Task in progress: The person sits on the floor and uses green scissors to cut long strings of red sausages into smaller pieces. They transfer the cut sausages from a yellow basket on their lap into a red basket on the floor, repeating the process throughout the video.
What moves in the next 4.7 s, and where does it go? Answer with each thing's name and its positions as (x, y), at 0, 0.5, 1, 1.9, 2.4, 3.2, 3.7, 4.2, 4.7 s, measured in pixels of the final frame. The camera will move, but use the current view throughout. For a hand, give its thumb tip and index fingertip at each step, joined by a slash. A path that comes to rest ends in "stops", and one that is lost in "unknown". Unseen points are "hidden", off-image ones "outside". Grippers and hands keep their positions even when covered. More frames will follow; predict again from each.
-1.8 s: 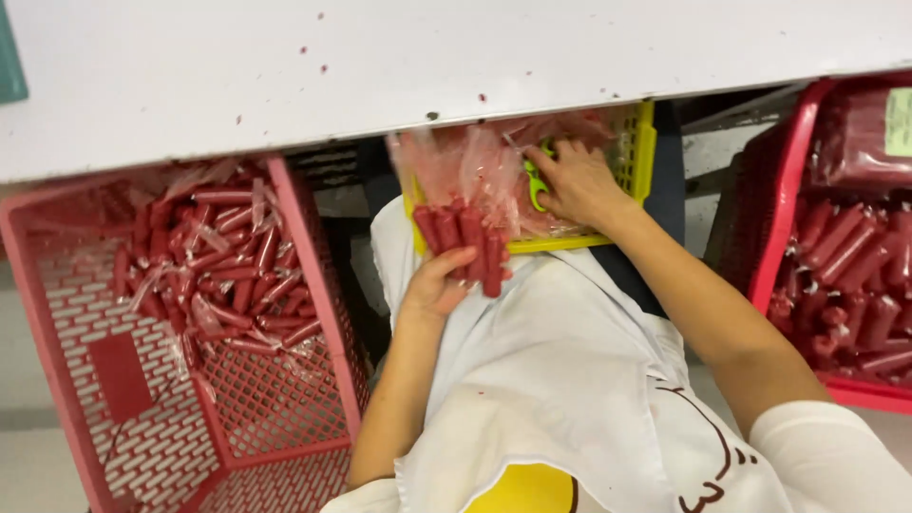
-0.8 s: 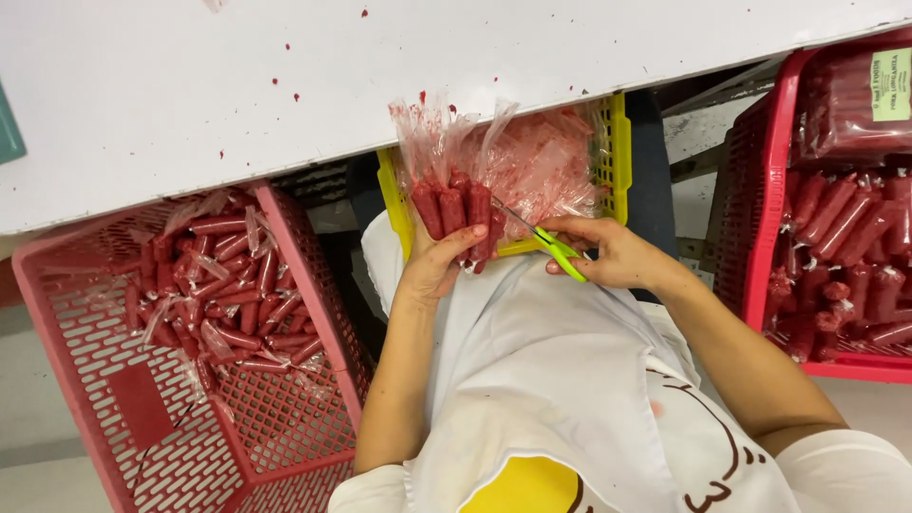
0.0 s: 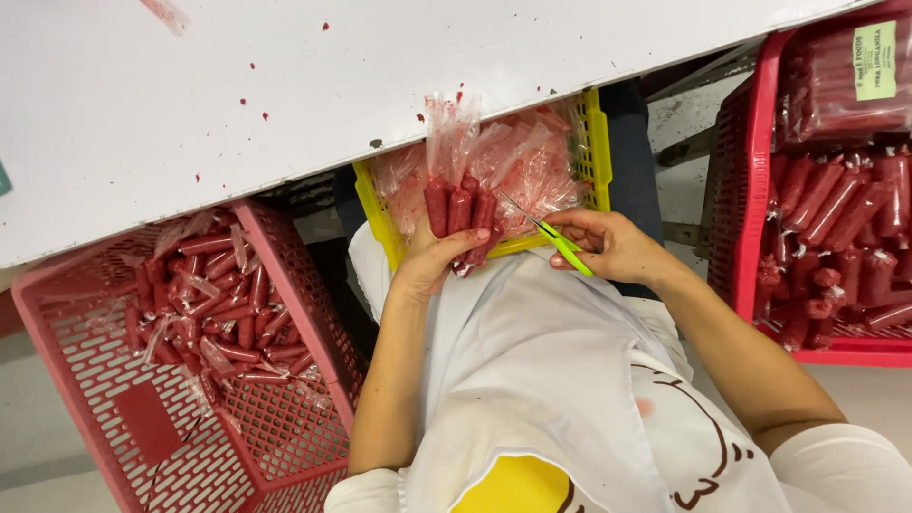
green-handled scissors: (547, 231) (548, 224) (554, 234) (548, 232) (563, 231) (616, 200) outside outside (714, 173)
bunch of red sausages: (462, 214) (471, 224) (472, 228) (492, 234) (490, 229) (564, 204) outside hidden hidden
left hand: (492, 233)/(475, 207) (502, 253)/(484, 225) (500, 257)/(485, 226) (503, 267)/(502, 224) (501, 260)/(496, 218) (617, 232)/(572, 177) (724, 290)/(746, 270) (442, 224)/(444, 205) (265, 331)/(256, 316)
right hand: (554, 265)/(540, 218) (555, 252)/(541, 210) (565, 262)/(542, 221) (561, 258)/(537, 220) (584, 254)/(562, 216) (595, 236)/(612, 172) outside outside unknown

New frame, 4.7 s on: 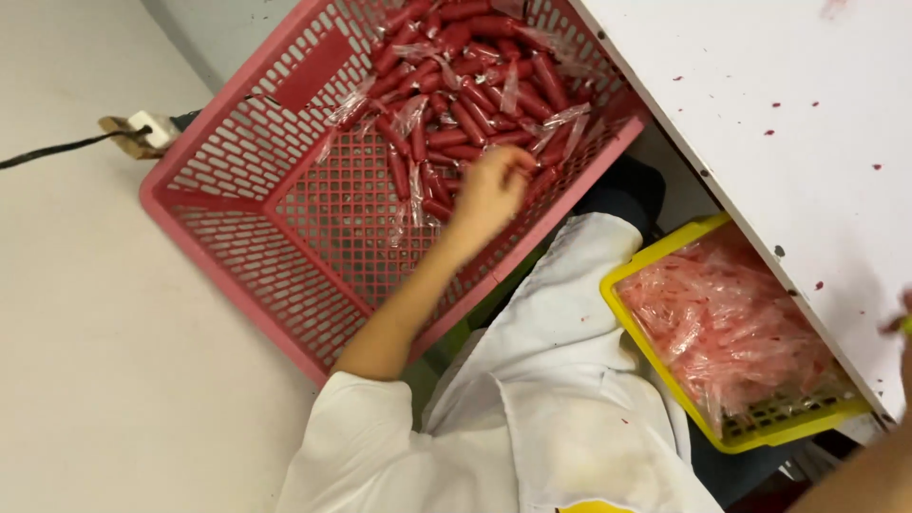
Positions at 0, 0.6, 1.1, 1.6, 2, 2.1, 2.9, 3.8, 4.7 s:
green-handled scissors: outside (889, 235) (888, 232) (863, 243) (868, 236) (873, 236) outside (763, 328) (735, 448)
bunch of red sausages: hidden hidden hidden hidden hidden hidden (414, 127) (527, 229) (727, 394)
left hand: (515, 178)/(531, 165) (389, 147)/(416, 121) (377, 188)/(380, 157) (366, 215)/(381, 199) (394, 227)/(399, 215) (398, 226)/(412, 213) (425, 156)/(396, 127) (520, 256)/(552, 213) (709, 417)/(757, 390)

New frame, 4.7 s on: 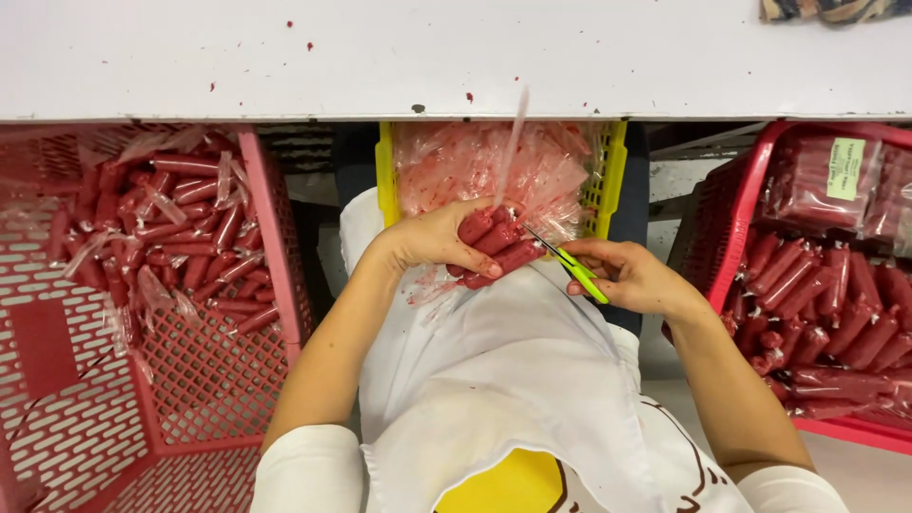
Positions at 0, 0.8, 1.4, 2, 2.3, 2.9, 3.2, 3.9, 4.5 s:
green-handled scissors: (566, 258) (552, 250) (559, 246) (566, 240) (557, 236) (538, 232) (540, 235) (542, 235) (526, 254)
bunch of red sausages: (494, 244) (479, 242) (486, 238) (485, 236) (470, 170) (469, 171) (465, 169) (470, 171) (467, 163)
left hand: (495, 277)/(514, 213) (485, 268)/(496, 222) (493, 262)/(502, 217) (496, 252)/(503, 222) (486, 160)/(478, 160) (494, 172)/(474, 160) (496, 171)/(469, 159) (489, 155)/(477, 156) (459, 147)/(483, 133)
right hand: (575, 288)/(558, 252) (562, 274)/(544, 237) (572, 275)/(555, 238) (580, 271)/(564, 233) (566, 268)/(559, 221) (518, 255)/(527, 212) (532, 265)/(535, 238) (535, 268)/(542, 228) (526, 280)/(527, 240)

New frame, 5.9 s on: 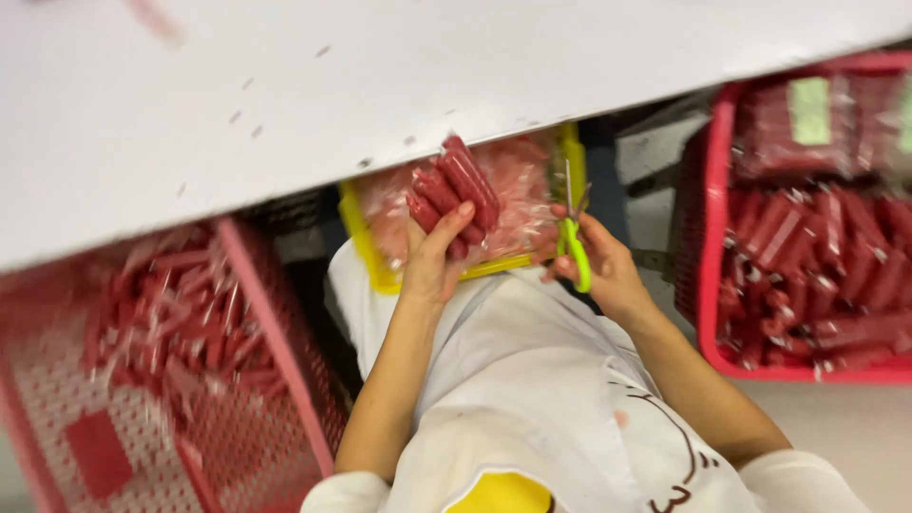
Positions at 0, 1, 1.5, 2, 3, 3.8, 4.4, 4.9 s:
green-handled scissors: (573, 228) outside (881, 259) (708, 175) (470, 69) (477, 59) (454, 73) (433, 98)
bunch of red sausages: (453, 194) outside hidden hidden hidden hidden hidden hidden
bunch of red sausages: hidden hidden hidden hidden hidden (230, 387) (286, 396) (208, 439)
left hand: (474, 201)/(461, 203) (497, 240)/(501, 180) (485, 214)/(492, 185) (446, 239)/(435, 235) (214, 346)/(185, 313) (233, 408)/(215, 390) (291, 409)/(263, 396) (219, 429)/(216, 415)
right hand: (555, 261)/(559, 212) outside unknown

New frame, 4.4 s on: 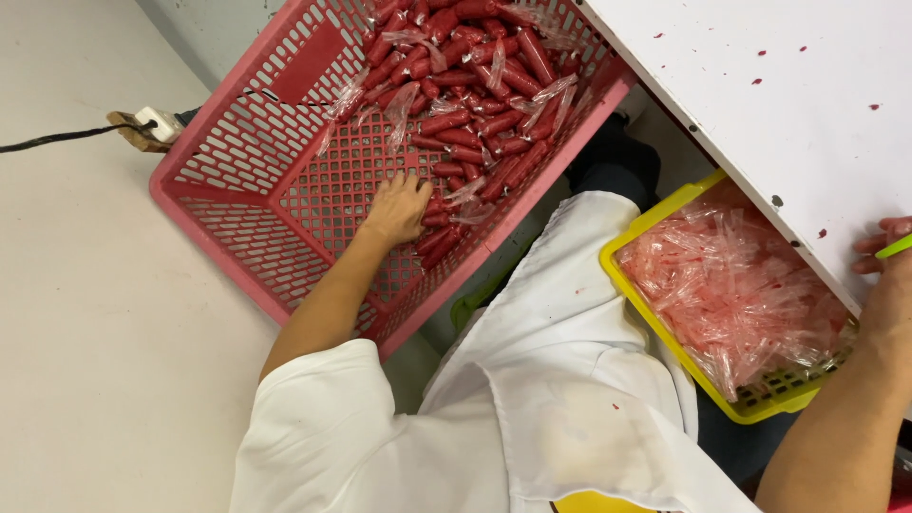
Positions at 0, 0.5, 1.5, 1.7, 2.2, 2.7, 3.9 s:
green-handled scissors: (895, 247) outside (720, 375) (723, 368) (722, 376) (736, 379) (733, 409)
bunch of red sausages: (432, 211) (403, 175) (701, 296) (708, 306) (726, 310) (703, 311) (710, 329)
left hand: (421, 222)/(423, 191) (420, 182)/(422, 169) (709, 316)/(708, 283) (717, 328)/(718, 292) (729, 337)/(739, 301) (687, 340)/(712, 297) (687, 349)/(738, 327)
right hand: (906, 230)/(889, 230) (900, 240)/outside (695, 396)/(725, 362) (699, 385)/(727, 352) (700, 389)/(728, 354) (713, 396)/(744, 359) (716, 428)/(737, 392)

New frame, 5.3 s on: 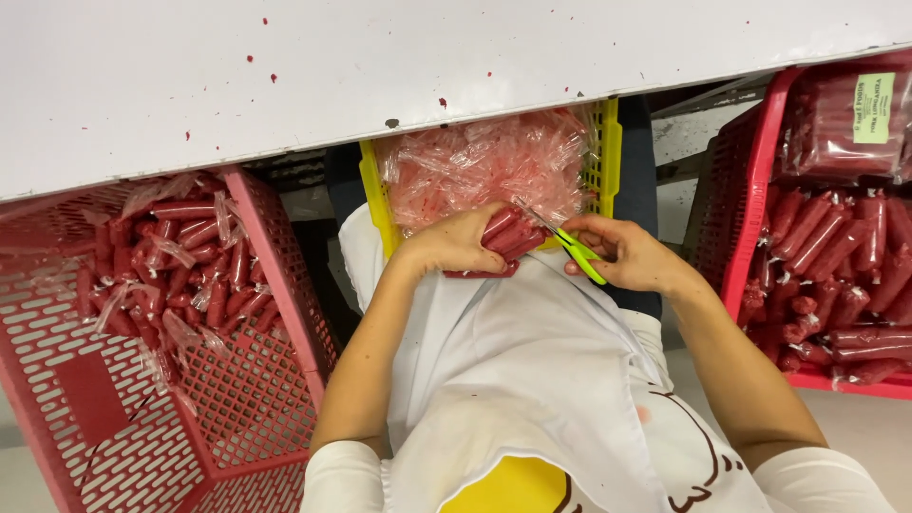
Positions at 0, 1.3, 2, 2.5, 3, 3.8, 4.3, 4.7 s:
green-handled scissors: (566, 239) (722, 227) outside (865, 196) (637, 118) (491, 197) (505, 206) (515, 207)
bunch of red sausages: (503, 239) (741, 207) outside hidden hidden hidden hidden hidden
bunch of red sausages: hidden hidden hidden hidden hidden (264, 319) (304, 369) (213, 389)
left hand: (508, 272)/(520, 216) (807, 283)/(802, 182) (582, 173)/(588, 142) (153, 326)/(147, 319) (272, 309)/(239, 297) (284, 327)/(242, 314) (326, 366)/(291, 369) (235, 379)/(219, 373)
right hand: (579, 265)/(561, 229) (694, 241)/(720, 207) outside unknown

